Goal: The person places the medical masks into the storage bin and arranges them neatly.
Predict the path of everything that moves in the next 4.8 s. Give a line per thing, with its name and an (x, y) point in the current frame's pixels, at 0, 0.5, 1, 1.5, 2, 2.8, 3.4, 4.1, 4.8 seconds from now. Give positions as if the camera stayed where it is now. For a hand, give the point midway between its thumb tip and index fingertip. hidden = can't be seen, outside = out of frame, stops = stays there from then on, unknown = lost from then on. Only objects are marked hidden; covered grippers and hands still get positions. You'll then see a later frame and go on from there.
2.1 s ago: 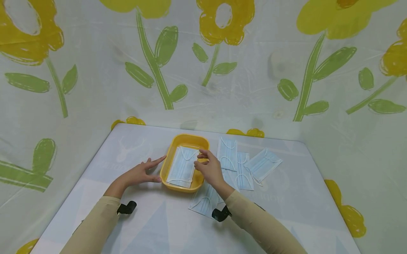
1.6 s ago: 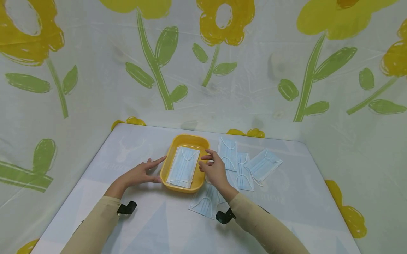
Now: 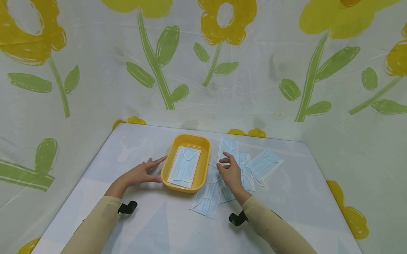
right hand: (219, 159) (224, 158) (228, 157) (231, 155) (234, 154) (237, 151) (236, 150) (234, 150) (231, 152)

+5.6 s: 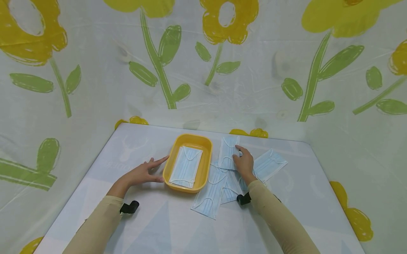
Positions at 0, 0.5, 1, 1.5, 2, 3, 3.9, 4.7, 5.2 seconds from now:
right hand: (235, 151) (234, 150) (234, 151) (234, 151) (236, 151) (236, 151) (236, 149) (233, 145) (230, 144)

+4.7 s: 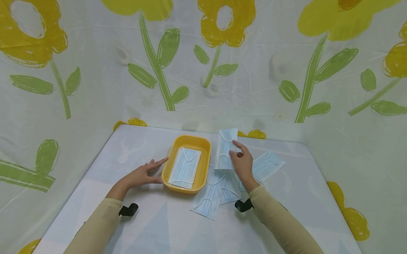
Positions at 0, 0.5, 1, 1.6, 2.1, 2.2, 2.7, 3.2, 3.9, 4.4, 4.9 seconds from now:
light blue medical mask: (226, 149) (223, 148) (217, 148) (205, 153) (200, 155) (199, 156) (192, 157) (188, 157) (182, 159) (182, 162) (183, 165)
right hand: (231, 146) (228, 145) (222, 145) (208, 150) (201, 152) (200, 153) (192, 154) (188, 154) (182, 157) (182, 159) (185, 161)

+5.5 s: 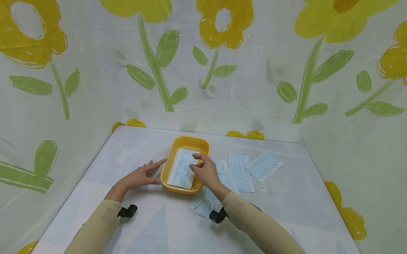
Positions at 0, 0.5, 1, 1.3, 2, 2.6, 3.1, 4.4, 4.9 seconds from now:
right hand: (189, 161) (194, 160) (201, 157) (206, 156) (215, 157) (221, 160) (226, 162) (245, 164) (253, 164)

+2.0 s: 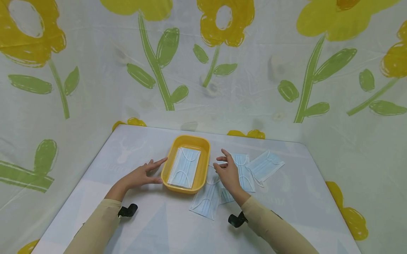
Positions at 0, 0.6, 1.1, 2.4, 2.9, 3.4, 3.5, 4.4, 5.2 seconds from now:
right hand: (216, 157) (222, 159) (227, 161) (246, 163) (254, 163) (260, 163) (262, 163) (272, 164) (278, 164)

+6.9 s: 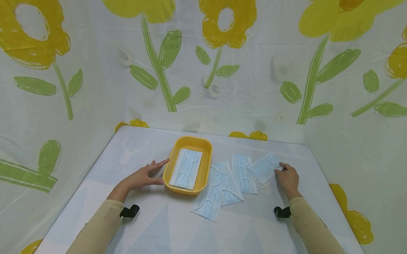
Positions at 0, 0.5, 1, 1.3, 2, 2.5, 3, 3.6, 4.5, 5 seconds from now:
light blue medical mask: (266, 168) (269, 169) (268, 169) (269, 169) (270, 168) (270, 166) (269, 165) (266, 165) (261, 165) (257, 165)
right hand: (279, 168) (281, 167) (279, 167) (280, 167) (281, 166) (282, 165) (282, 164) (278, 163) (271, 161) (268, 160)

